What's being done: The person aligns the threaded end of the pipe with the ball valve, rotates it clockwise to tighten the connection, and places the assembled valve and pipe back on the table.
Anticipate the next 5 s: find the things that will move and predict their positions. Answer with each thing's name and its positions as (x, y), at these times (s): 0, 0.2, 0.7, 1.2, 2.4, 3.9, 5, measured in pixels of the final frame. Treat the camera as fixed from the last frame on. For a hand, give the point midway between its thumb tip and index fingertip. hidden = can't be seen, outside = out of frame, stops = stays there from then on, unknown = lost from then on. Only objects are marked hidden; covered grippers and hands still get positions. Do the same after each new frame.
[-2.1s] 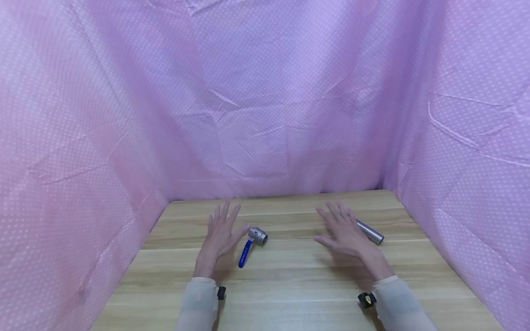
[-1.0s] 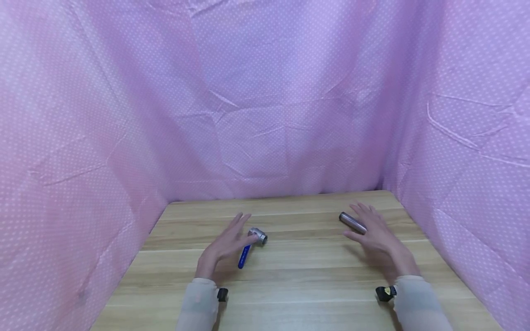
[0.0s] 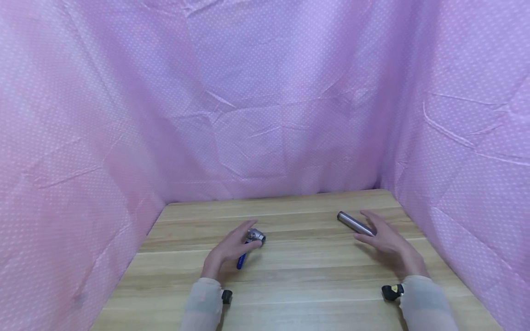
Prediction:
metal ball valve with blue handle: (255, 236) (255, 236) (255, 236) (255, 236) (252, 239) (257, 226) (261, 214)
threaded steel pipe: (359, 226) (359, 226) (359, 226) (358, 227) (356, 226) (340, 211) (318, 214)
left hand: (256, 233) (257, 232) (256, 235) (255, 236) (252, 239) (257, 226) (260, 214)
right hand: (359, 224) (359, 226) (359, 228) (358, 233) (360, 234) (346, 215) (325, 217)

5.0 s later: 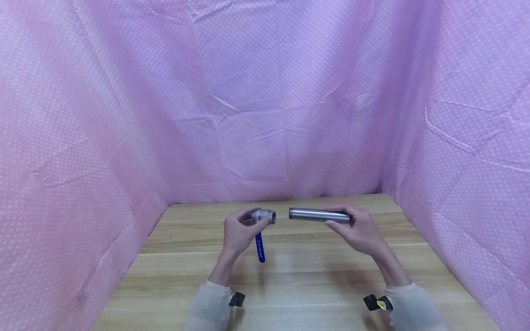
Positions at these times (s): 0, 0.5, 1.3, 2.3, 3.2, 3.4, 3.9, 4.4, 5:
threaded steel pipe: (320, 215) (313, 219) stops
right hand: (326, 220) (320, 223) stops

